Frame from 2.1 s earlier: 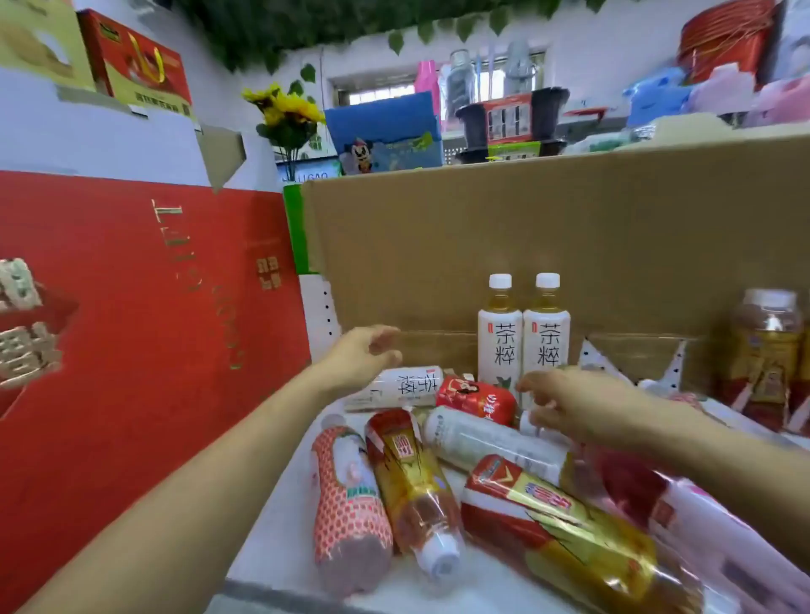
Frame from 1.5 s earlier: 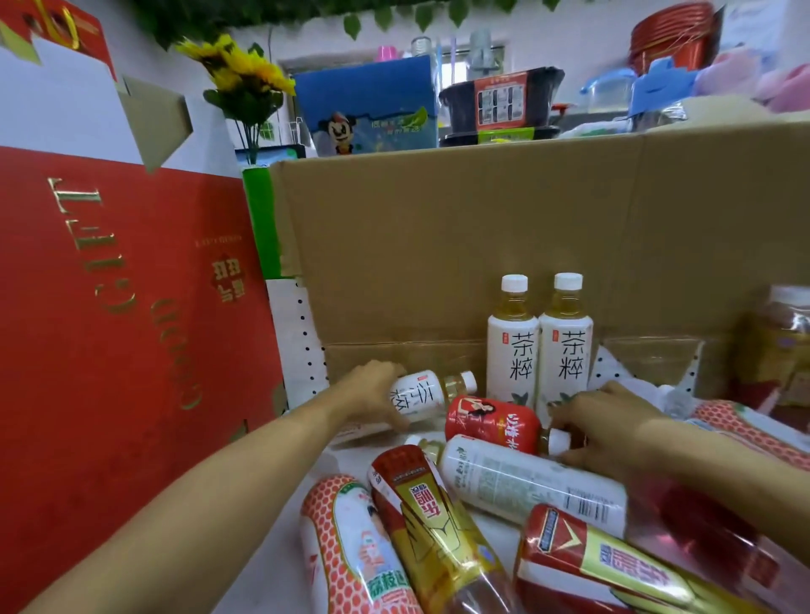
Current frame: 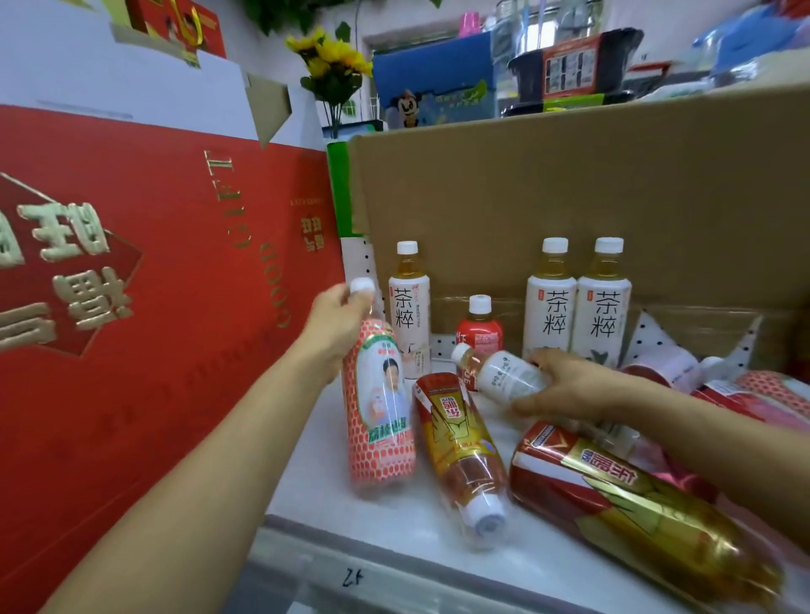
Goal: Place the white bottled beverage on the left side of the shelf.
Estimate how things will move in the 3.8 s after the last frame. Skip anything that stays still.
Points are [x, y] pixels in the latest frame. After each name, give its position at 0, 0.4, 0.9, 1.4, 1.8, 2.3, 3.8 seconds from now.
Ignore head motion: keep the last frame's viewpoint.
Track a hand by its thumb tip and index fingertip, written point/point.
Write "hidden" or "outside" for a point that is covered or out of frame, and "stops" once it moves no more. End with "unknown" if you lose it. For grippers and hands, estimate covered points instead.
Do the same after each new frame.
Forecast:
pink patterned lychee soda bottle: [377, 392] [384, 340] [372, 292] stops
white-label tea bottle: [513, 381] [508, 346] [518, 296] stops
gold and red energy drink bottle: [458, 453] [458, 453] [458, 453] [460, 382] [402, 375] stops
gold and red energy drink bottle: [639, 516] [639, 516] [639, 516] [609, 499] [594, 443] [500, 387] [497, 385]
pink vitamin water bottle: [721, 487] [721, 487] [721, 487] [721, 487] [721, 487] [721, 487] [768, 537]
left hand: [373, 293]/[377, 293] [382, 265]/[379, 246] [432, 458]/[496, 388] [483, 431]/[484, 360] [430, 357]/[369, 305] [555, 412]/[504, 348] [545, 414]/[477, 361]
right hand: [508, 412]/[520, 378] [487, 357]/[504, 314] [535, 422]/[541, 361] [633, 579]/[592, 424] [612, 498]/[593, 425] [540, 297]/[550, 328] [678, 459]/[717, 441]

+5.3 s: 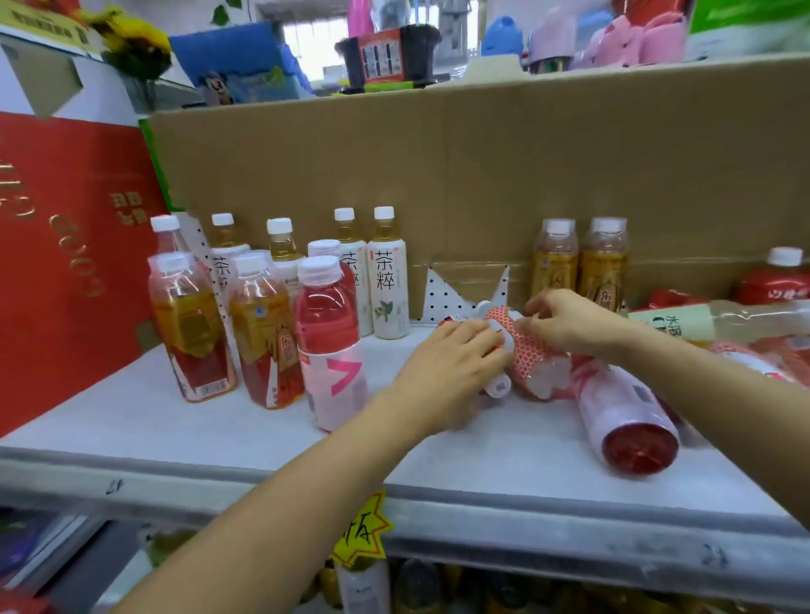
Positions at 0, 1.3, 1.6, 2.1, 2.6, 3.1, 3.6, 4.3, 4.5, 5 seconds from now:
small red juice bottle: [475, 354] [429, 321] [432, 321] [423, 322] [423, 322] [423, 322] hidden hidden hidden hidden
pink patterned lychee soda bottle: [532, 354] [505, 282] [503, 294] [504, 276] stops
pink vitamin water bottle: [620, 411] [620, 411] [620, 411] [598, 406] [572, 378] [480, 324] [485, 310] [487, 321] stops
small red juice bottle: hidden hidden hidden [669, 402] [667, 368] [607, 363] [551, 366] [542, 357] stops
pale yellow lemon drink bottle: [709, 324] [709, 324] [709, 324] [709, 324] [709, 324] [709, 324] [709, 324] [747, 310] [715, 284] [630, 293]
small red juice bottle: [671, 301] [671, 301] [671, 301] [671, 301] [671, 301] [671, 301] [671, 301] [671, 301] [671, 301] [668, 318]
left hand: [470, 406]/[495, 362] [437, 325]/[413, 284] [444, 327]/[417, 287] [638, 362]/[556, 335] [589, 369]/[545, 319] [519, 352]/[460, 271] [516, 325]/[466, 251] [723, 336]/[705, 279] [701, 321]/[672, 264] [653, 290]/[608, 266]
right hand: [513, 320]/[528, 330] [485, 303]/[493, 277] [489, 322]/[496, 288] [622, 343]/[631, 376] [654, 406]/[677, 360] [620, 335]/[641, 322] [539, 310]/[552, 307] [785, 316]/[770, 296] [752, 263]/[743, 245] [730, 341]/[713, 301]

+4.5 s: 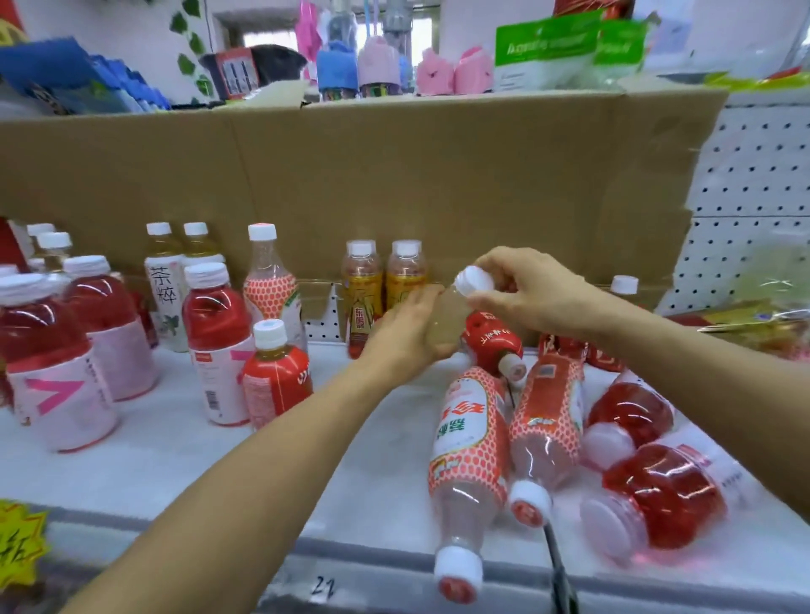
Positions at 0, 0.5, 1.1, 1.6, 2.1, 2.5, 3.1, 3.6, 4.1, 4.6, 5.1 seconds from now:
pale yellow lemon drink bottle: [449, 311] [401, 317] [398, 320] [391, 272] stops
pink patterned lychee soda bottle: [468, 462] [468, 462] [468, 462] [472, 471] [420, 347] [397, 343] [406, 336] stops
pink patterned lychee soda bottle: [547, 424] [547, 424] [547, 424] [547, 440] [525, 435] [501, 353] [475, 348] stops
pink vitamin water bottle: [677, 491] [677, 491] [677, 491] [677, 491] [677, 491] [677, 491] [677, 491] [660, 476] [621, 417] [617, 407] [571, 374]
pink vitamin water bottle: [629, 411] [629, 411] [629, 411] [629, 411] [629, 411] [629, 411] [629, 411] [648, 398] [581, 395] [652, 343] [652, 343]
left hand: [459, 347]/[444, 290] [425, 314]/[391, 289] [420, 329]/[388, 281] [458, 468]/[516, 428] [447, 377]/[433, 327] [427, 356]/[396, 321] [452, 382]/[414, 330] [654, 496]/[599, 468] [646, 324]/[608, 300] [686, 325]/[638, 281] [607, 305]/[584, 257]
right hand: [465, 293]/[472, 275] [497, 366]/[497, 326] [476, 305]/[483, 300] [552, 465]/[502, 410] [515, 470]/[470, 407] [467, 342]/[484, 301] [588, 404]/[563, 356] [657, 422]/[656, 440] [593, 437]/[559, 374] [642, 350]/[631, 316] [709, 341]/[692, 305]

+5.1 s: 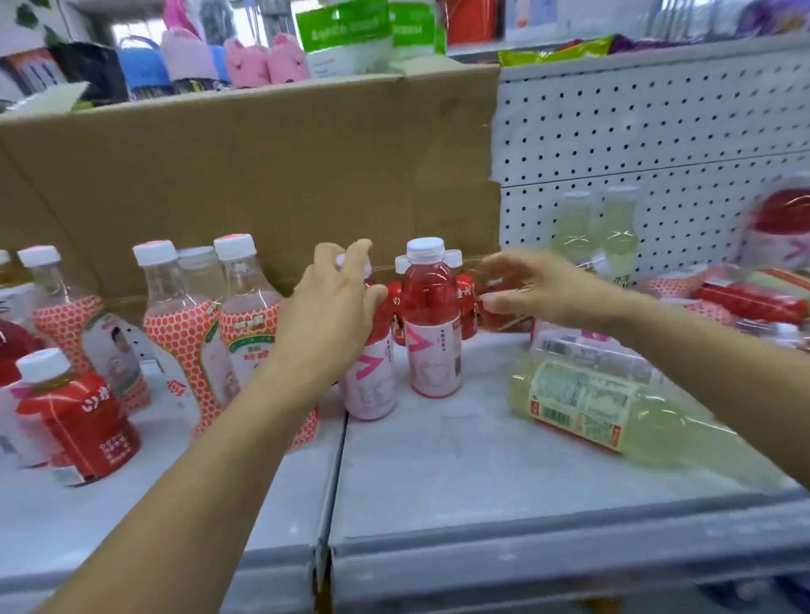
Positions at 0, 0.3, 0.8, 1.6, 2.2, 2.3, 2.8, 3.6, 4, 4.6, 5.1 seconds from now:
pink vitamin water bottle: [370, 354] [370, 335] stops
gold and red energy drink bottle: [506, 310] [536, 291] [539, 265] [525, 269] [549, 268] stops
pale yellow lemon drink bottle: [626, 420] [626, 420] [626, 420] [626, 420] [634, 440] [620, 438] [488, 346] [453, 346] [461, 350] stops
white-label tea bottle: [601, 356] [601, 356] [601, 356] [601, 356] [623, 375] [616, 377] [609, 348] [519, 318] [524, 312] stops
pink vitamin water bottle: [595, 335] [595, 335] [595, 335] [595, 335] [595, 335] [595, 335] [595, 335] [595, 335] [595, 335] [651, 327] [571, 289]
pink patterned lychee soda bottle: hidden [661, 313] [661, 313] [661, 313] [661, 313] [661, 313] [661, 313] [661, 313] [661, 313] [687, 315] [657, 294]
left hand: [380, 285]/[363, 241] [451, 261]/[446, 208] [563, 300]/[548, 255] [614, 341]/[597, 323] [674, 451]/[615, 367] [633, 477]/[611, 379] [537, 372]/[486, 323] [505, 381]/[445, 338] [659, 357]/[648, 274] [680, 351]/[642, 295] [589, 280]/[535, 266]
right hand: [482, 305]/[477, 272] [588, 263]/[588, 250] [540, 217]/[528, 204] [537, 241]/[519, 203] [683, 406]/[644, 352] [683, 426]/[649, 360] [685, 376]/[663, 328] [531, 267]/[513, 211] [741, 301]/[714, 277] [728, 345]/[724, 327] [725, 270]/[715, 248]

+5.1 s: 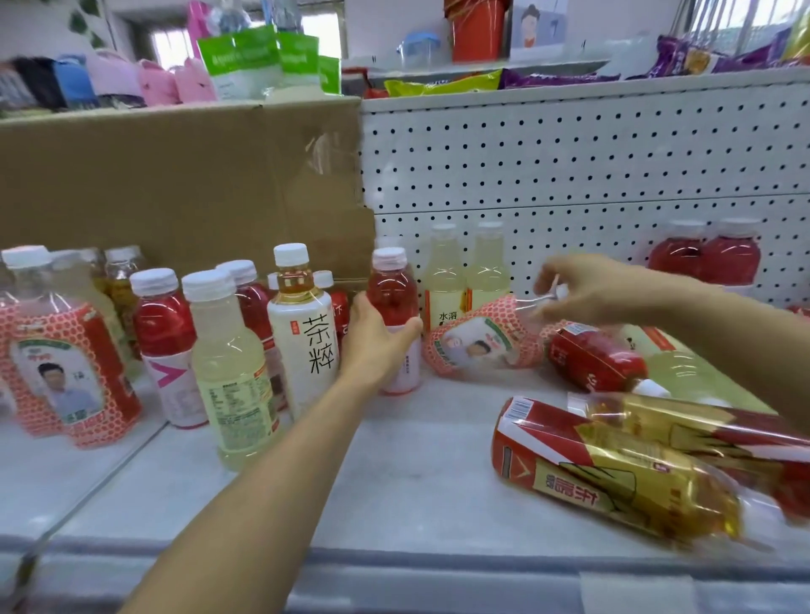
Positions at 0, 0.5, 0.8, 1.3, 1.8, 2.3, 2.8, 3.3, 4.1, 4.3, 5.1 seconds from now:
pink vitamin water bottle: [395, 323] [399, 316] [453, 261] stops
pink patterned lychee soda bottle: [487, 337] [443, 300] [446, 268] stops
pink patterned lychee soda bottle: [550, 333] [550, 333] [550, 333] [570, 326] [547, 310] [503, 304] [508, 288] stops
gold and red energy drink bottle: [626, 475] [626, 475] [626, 475] [626, 475] [626, 475] [626, 475] [626, 475] [637, 483] [465, 365] [466, 364] [503, 354]
gold and red energy drink bottle: [702, 430] [702, 430] [702, 430] [702, 430] [702, 430] [702, 430] [702, 430] [702, 430] [686, 446] [612, 384] [621, 372]
left hand: [420, 315]/[380, 296] [423, 316]/[359, 275] [457, 317]/[410, 250] [549, 357]/[542, 311] [536, 355]/[514, 332] [539, 339]/[486, 290] [561, 366]/[527, 314] [607, 528]/[591, 419] [510, 400]/[455, 346] [510, 397]/[457, 348] outside/[807, 412]
right hand: [531, 320]/[536, 295] [438, 242]/[439, 206] [520, 275]/[501, 240] [611, 325]/[601, 320] [582, 282]/[561, 272] [574, 376]/[590, 340] [594, 364]/[593, 322] [613, 340]/[622, 302] [650, 483]/[628, 412] [581, 410]/[595, 341] outside/[798, 382]

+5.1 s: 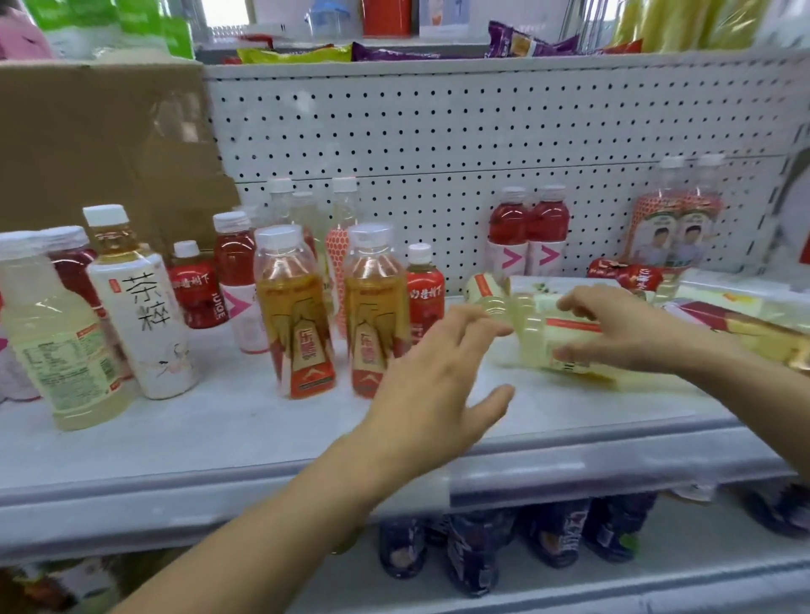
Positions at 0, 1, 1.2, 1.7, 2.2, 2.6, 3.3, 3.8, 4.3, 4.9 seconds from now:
pale yellow lemon drink bottle: [491, 301] [487, 268] [490, 269] [543, 223] stops
pale yellow lemon drink bottle: [576, 344] [630, 317] [626, 292] [568, 280] [499, 280] [513, 301] stops
pale yellow lemon drink bottle: [582, 310] [582, 310] [582, 310] [582, 310] [566, 317] [562, 273] [538, 280] stops
white-label tea bottle: [568, 287] [568, 287] [568, 287] [568, 287] [568, 287] [568, 287] [579, 300] [585, 261] stops
gold and red energy drink bottle: [740, 332] [740, 332] [740, 332] [740, 332] [740, 332] [740, 332] [740, 332] [740, 332] [740, 332] [799, 338]
left hand: [515, 382]/[509, 321] [511, 198]/[501, 188] [512, 198]/[502, 181] [581, 294]/[536, 225] [513, 290]/[476, 231] [579, 271]/[544, 192] [578, 232]/[559, 188] [561, 217]/[557, 182] [601, 229]/[582, 175] [777, 375]/[776, 298]
right hand: [552, 357]/[555, 310] [658, 339]/[618, 295] [636, 278]/[617, 250] [565, 239]/[556, 219] [635, 331]/[638, 313] [575, 244]/[586, 225] [625, 314]/[610, 289] [599, 208]/[588, 192] [672, 246]/[641, 213] outside

